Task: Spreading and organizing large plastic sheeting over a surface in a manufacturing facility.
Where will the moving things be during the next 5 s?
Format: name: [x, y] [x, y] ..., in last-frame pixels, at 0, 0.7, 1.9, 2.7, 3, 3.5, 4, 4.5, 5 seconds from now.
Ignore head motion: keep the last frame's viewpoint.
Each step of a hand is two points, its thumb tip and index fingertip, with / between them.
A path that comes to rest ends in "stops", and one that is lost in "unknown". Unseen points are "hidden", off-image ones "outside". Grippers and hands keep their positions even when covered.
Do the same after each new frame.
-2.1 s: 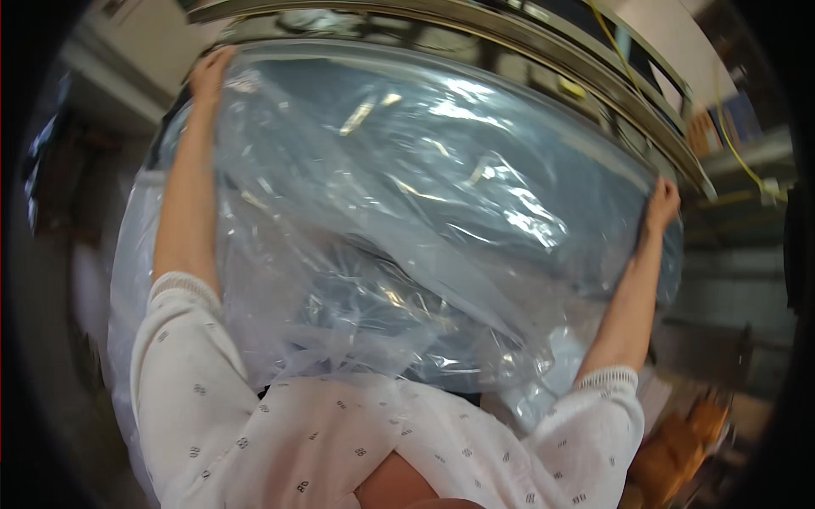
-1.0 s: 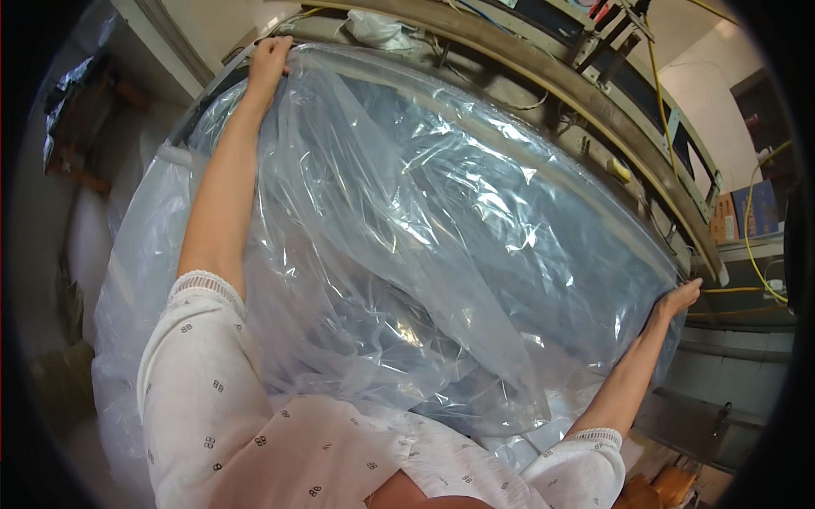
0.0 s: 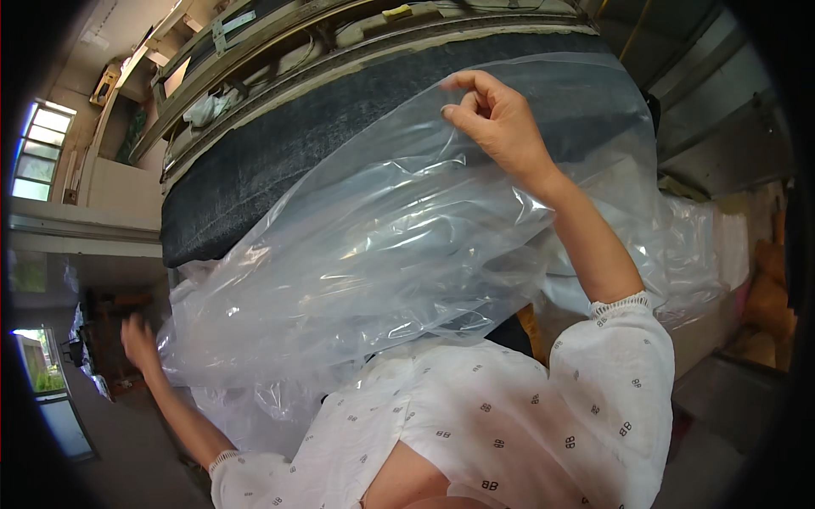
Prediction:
large clear plastic sheet: [388, 242] [433, 193] [407, 188] [365, 233] [352, 231] [375, 194] [344, 154] [540, 241] [434, 201]
left hand: [146, 332]/[140, 327] [473, 81]/[482, 68] [153, 251]/[155, 253] [156, 221]/[157, 222] [160, 218]/[161, 220] [163, 210]/[163, 211] [160, 221]/[155, 221] [168, 183]/[169, 183] [152, 231]/[149, 231]
right hand: [447, 115]/[446, 98] [486, 129]/[485, 90] [594, 46]/[614, 42] [415, 283]/[410, 272] [426, 194]/[414, 199] [354, 299]/[341, 286] [415, 240]/[397, 225] unknown

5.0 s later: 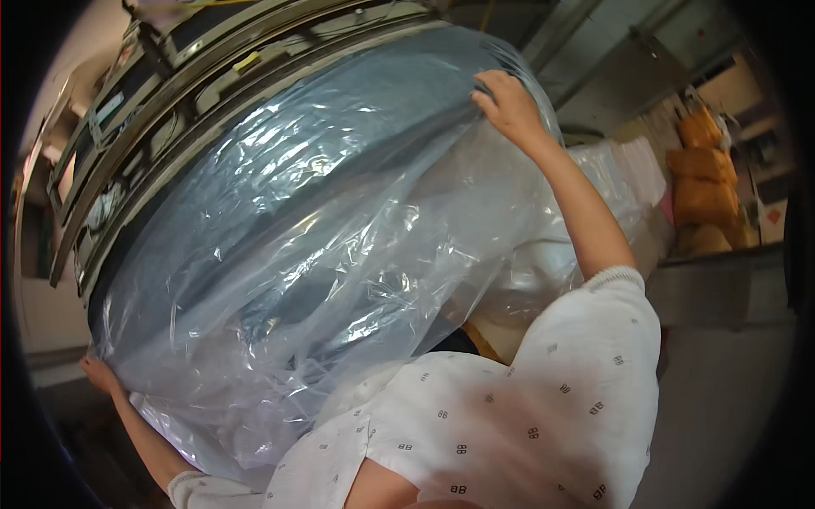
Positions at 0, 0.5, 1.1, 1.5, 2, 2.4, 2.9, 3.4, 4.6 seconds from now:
large clear plastic sheet: [325, 242] [314, 236] [311, 260] [269, 270] [310, 267] [308, 288] [227, 325] [255, 266] [230, 250]
left hand: [86, 350]/[84, 351] [92, 363]/[91, 366] [107, 437]/[105, 432] [81, 402]/[78, 397] [91, 420]/[91, 415] [98, 440]/[97, 434] [84, 412]/[81, 407] [90, 273]/[93, 273] [78, 288]/[89, 286]
right hand: [478, 94]/[478, 73] [418, 38]/[422, 32] [380, 50]/[381, 47] outside [351, 92]/[343, 78] [345, 138]/[335, 116] outside [411, 18]/[414, 18] [423, 5]/[430, 10]

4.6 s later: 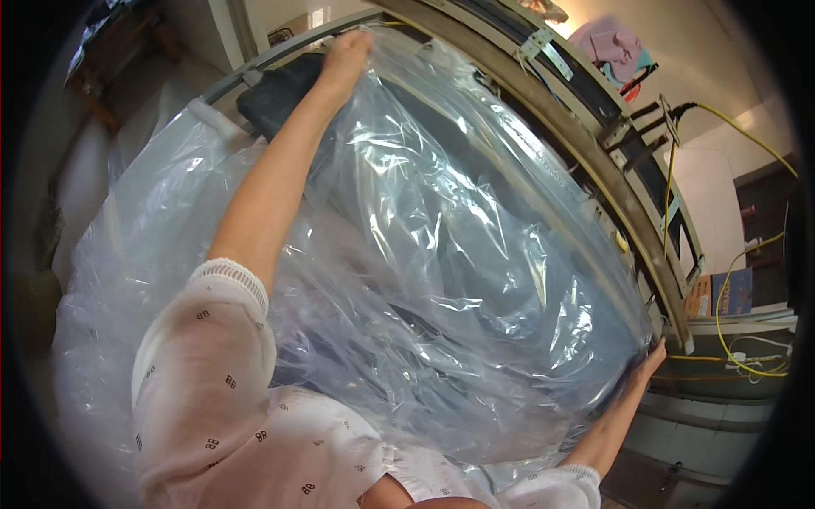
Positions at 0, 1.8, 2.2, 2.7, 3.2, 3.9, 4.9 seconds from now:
large clear plastic sheet: [452, 261] [506, 409] [522, 407] [506, 365] [461, 366] [419, 358] [458, 301]
left hand: [371, 40]/[371, 56] [491, 222]/[509, 202] [501, 230]/[504, 218] [474, 242]/[467, 242] [294, 226]/[291, 230] [237, 247]/[239, 247] [445, 81]/[435, 79]
right hand: [662, 341]/[658, 343] [561, 456]/[575, 463] [606, 449]/[598, 446] [638, 345]/[638, 350] [598, 306]/[596, 312] [571, 284]/[572, 281] [625, 286]/[630, 296]

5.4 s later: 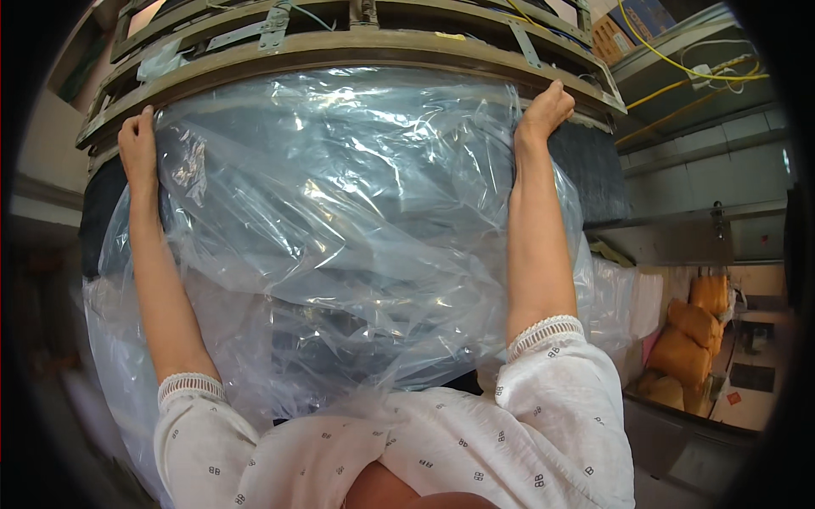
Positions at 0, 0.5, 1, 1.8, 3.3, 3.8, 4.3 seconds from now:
large clear plastic sheet: [344, 229] [344, 244] [439, 372] [416, 416] [421, 337] [408, 241] [360, 269]
left hand: [148, 107]/[146, 119] [102, 157]/[111, 164] [526, 249]/[560, 214] [477, 355]/[487, 351] [47, 211]/[45, 202] [76, 215]/[74, 213] [95, 173]/[93, 176]
right hand: [555, 81]/[550, 92] [526, 113]/[531, 115] [586, 285]/[564, 292] [514, 352]/[487, 340] [750, 290]/[752, 272] [606, 171]/[618, 169] [632, 135]/[631, 126]

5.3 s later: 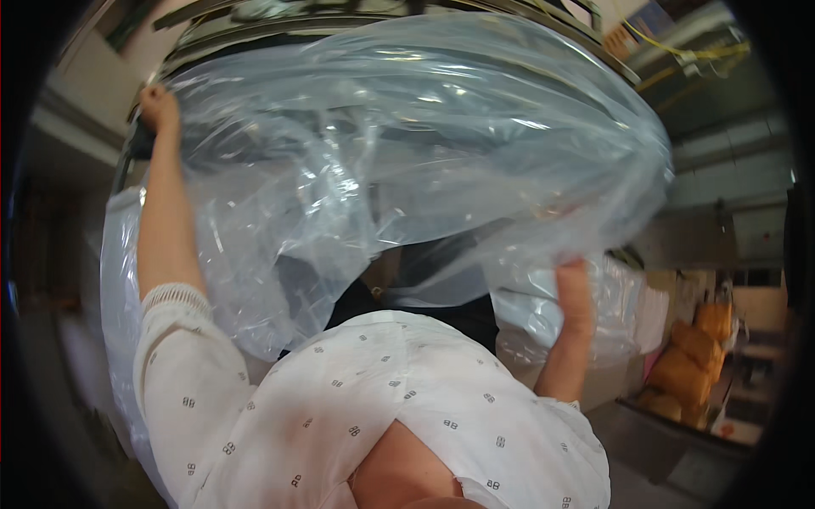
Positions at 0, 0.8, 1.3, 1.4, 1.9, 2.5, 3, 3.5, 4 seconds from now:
large clear plastic sheet: [395, 165] [538, 200] [414, 197] [459, 174] [432, 189] [427, 211] [425, 220] [355, 174] [355, 172]
left hand: [160, 85]/[159, 84] [185, 67]/[183, 67] [129, 120]/[126, 119] [131, 116]/[127, 115] [72, 146]/[73, 142] [57, 258]/[60, 249] [72, 286]/[72, 276] [113, 94]/[114, 98] [171, 71]/[176, 68]
right hand: [557, 270]/[575, 254] [752, 297]/[751, 298] [605, 232]/[620, 215] [616, 209]/[622, 204] [565, 155]/[567, 132] [567, 135]/[573, 139] [568, 143]/[574, 141] [630, 81]/[631, 77] [617, 103]/[617, 104]

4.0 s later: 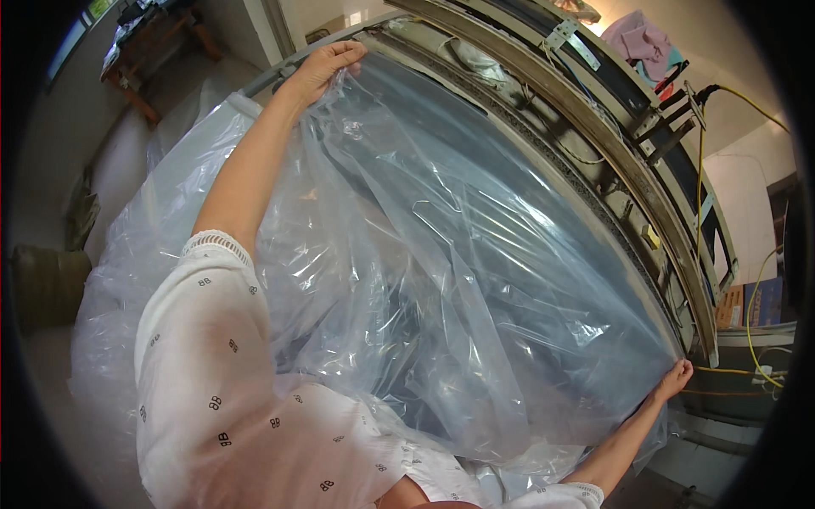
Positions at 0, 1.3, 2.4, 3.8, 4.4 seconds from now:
large clear plastic sheet: [439, 280] [465, 261] [528, 367] [489, 365] [476, 358]
left hand: [357, 49]/[363, 49] [392, 34]/[394, 39] [475, 116]/[477, 106] [339, 166]/[338, 167] [297, 227]/[299, 223]
right hand: [683, 361]/[683, 360] [685, 363]/[685, 373] [648, 405]/[648, 403] [608, 376]/[626, 363] [646, 338]/[646, 334]

